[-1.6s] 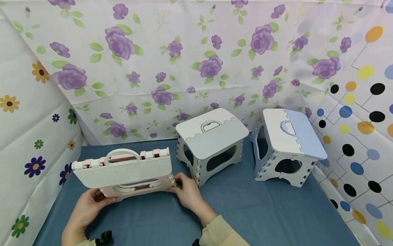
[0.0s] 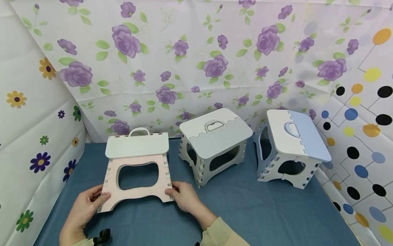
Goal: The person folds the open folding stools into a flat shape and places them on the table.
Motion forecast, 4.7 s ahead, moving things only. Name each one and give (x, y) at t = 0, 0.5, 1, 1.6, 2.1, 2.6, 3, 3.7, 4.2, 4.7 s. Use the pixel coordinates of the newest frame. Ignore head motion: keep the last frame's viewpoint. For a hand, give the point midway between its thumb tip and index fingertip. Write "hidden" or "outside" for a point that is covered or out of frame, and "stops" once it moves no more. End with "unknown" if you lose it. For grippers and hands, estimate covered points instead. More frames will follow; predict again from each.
pink and white folding stool: (136, 169) (132, 171) (127, 175) (123, 175) stops
left hand: (109, 186) (102, 185) (93, 184) (91, 184) (90, 185) (90, 186) (87, 184) (82, 180) (92, 171) (113, 161)
right hand: (165, 185) (159, 187) (154, 189) (151, 190) (148, 194) (149, 194) (150, 194) (168, 186) (223, 161) (246, 145)

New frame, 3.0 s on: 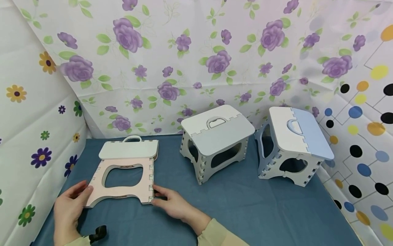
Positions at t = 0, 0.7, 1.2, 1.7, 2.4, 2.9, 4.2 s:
left hand: (89, 180) (83, 176) (93, 167) (115, 157) (143, 155) (144, 156) (169, 162)
right hand: (151, 190) (170, 183) (225, 159) (248, 143) (257, 126) (243, 134) (244, 146)

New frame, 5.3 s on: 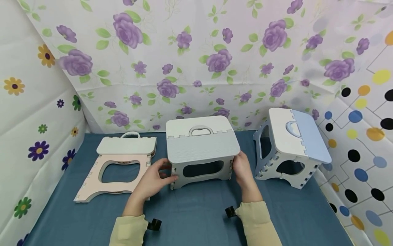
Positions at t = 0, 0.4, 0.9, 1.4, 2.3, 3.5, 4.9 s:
right hand: (228, 149) (223, 165) (216, 171) stops

